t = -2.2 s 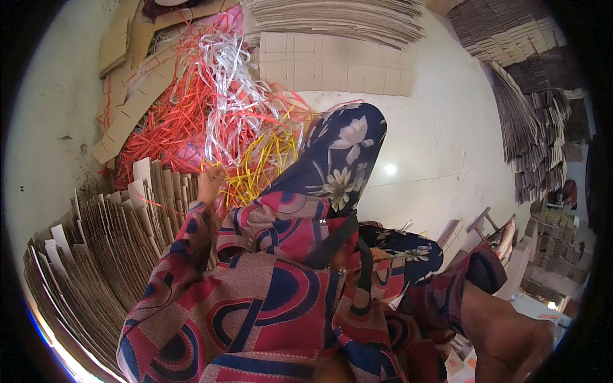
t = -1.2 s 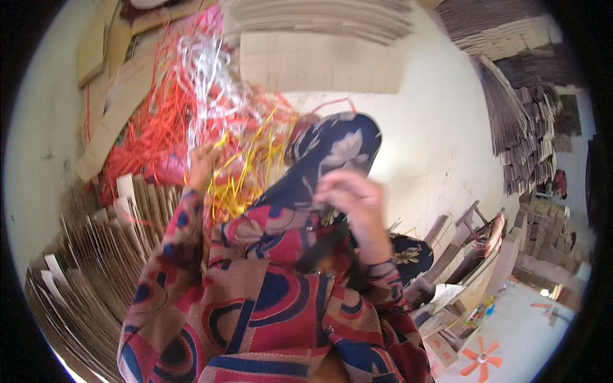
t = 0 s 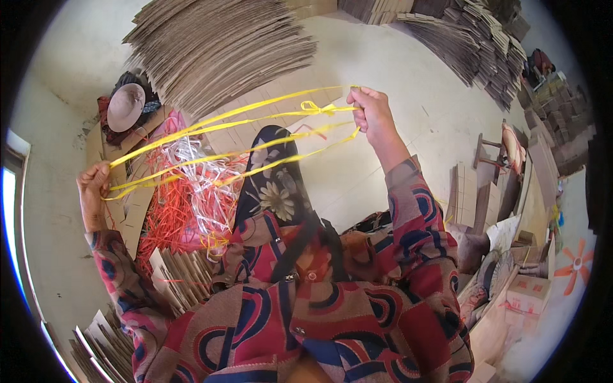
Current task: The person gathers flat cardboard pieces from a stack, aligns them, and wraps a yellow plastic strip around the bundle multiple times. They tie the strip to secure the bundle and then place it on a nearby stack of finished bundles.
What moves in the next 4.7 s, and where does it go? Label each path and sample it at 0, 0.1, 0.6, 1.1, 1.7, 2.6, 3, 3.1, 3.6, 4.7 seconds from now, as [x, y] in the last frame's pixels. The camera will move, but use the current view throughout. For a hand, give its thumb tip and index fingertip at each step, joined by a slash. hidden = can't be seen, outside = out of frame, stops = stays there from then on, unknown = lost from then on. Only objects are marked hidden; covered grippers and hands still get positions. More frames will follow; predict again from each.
yellow plastic strip: [235, 134] [243, 136] [300, 180] [305, 161] [292, 155] [300, 171] [301, 171] [299, 168] [301, 167] [322, 153]
left hand: [106, 168]/[109, 168] [108, 156]/[111, 163] [221, 142]/[212, 100] [293, 138]/[295, 136] [296, 128]/[296, 130] [303, 162]/[311, 146] [295, 157]/[298, 146] [291, 154]/[291, 143] [286, 160]/[286, 156] [118, 157]/[114, 149]
right hand: [351, 93]/[352, 105] [353, 95]/[354, 108] [335, 109]/[334, 125] [333, 115]/[327, 128] [307, 147]/[303, 143] [310, 155]/[304, 154] [309, 156]/[304, 159] [307, 155]/[301, 158] [309, 154]/[302, 156] [435, 133]/[433, 132]

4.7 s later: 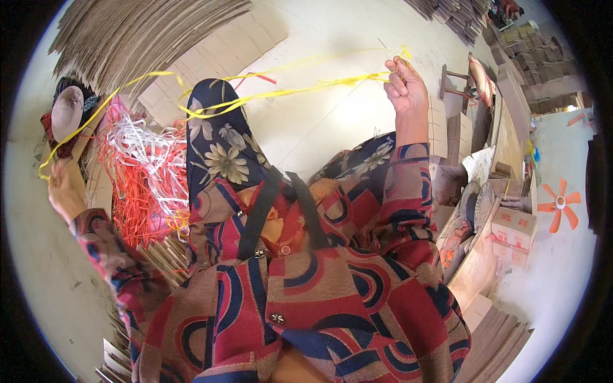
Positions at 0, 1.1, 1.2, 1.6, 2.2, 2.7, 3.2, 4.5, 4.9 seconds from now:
yellow plastic strip: [263, 95] [283, 137] [315, 135] [313, 61] [278, 112] [285, 119] [280, 119] [293, 125] [288, 141]
right hand: [402, 60]/[399, 59] [411, 52]/[409, 51] [405, 46]/[404, 44] [329, 49]/[324, 46] [363, 30]/[338, 35] [390, 37]/[366, 32] [338, 86]/[340, 97] [311, 98]/[315, 96] [342, 81]/[345, 84]

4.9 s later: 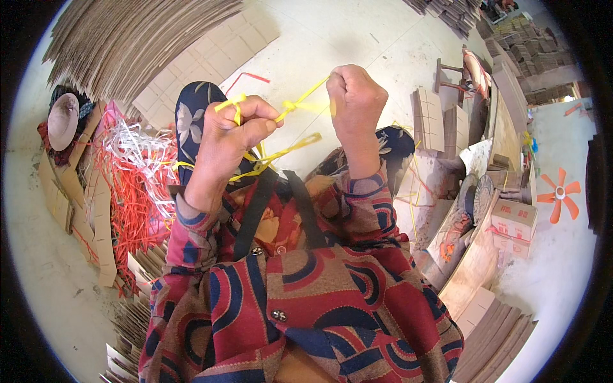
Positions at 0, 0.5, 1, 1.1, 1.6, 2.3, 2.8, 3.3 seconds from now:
yellow plastic strip: [278, 139] [256, 124] [266, 120] [267, 115] [250, 108] [252, 101] [251, 106] [200, 129]
left hand: [270, 122]/[277, 119] [228, 87]/[233, 89] [249, 80]/[268, 88] [216, 75]/[245, 74] [167, 82]/[193, 84] [218, 80]/[232, 80] [218, 81]/[234, 76] [129, 96]/[145, 95]
right hand: [330, 76]/[334, 79] [293, 97]/[279, 82] [286, 65]/[271, 67] [303, 57]/[289, 62] [274, 88]/[269, 99] [262, 89]/[262, 95] [262, 89]/[263, 93] [240, 120]/[247, 124]

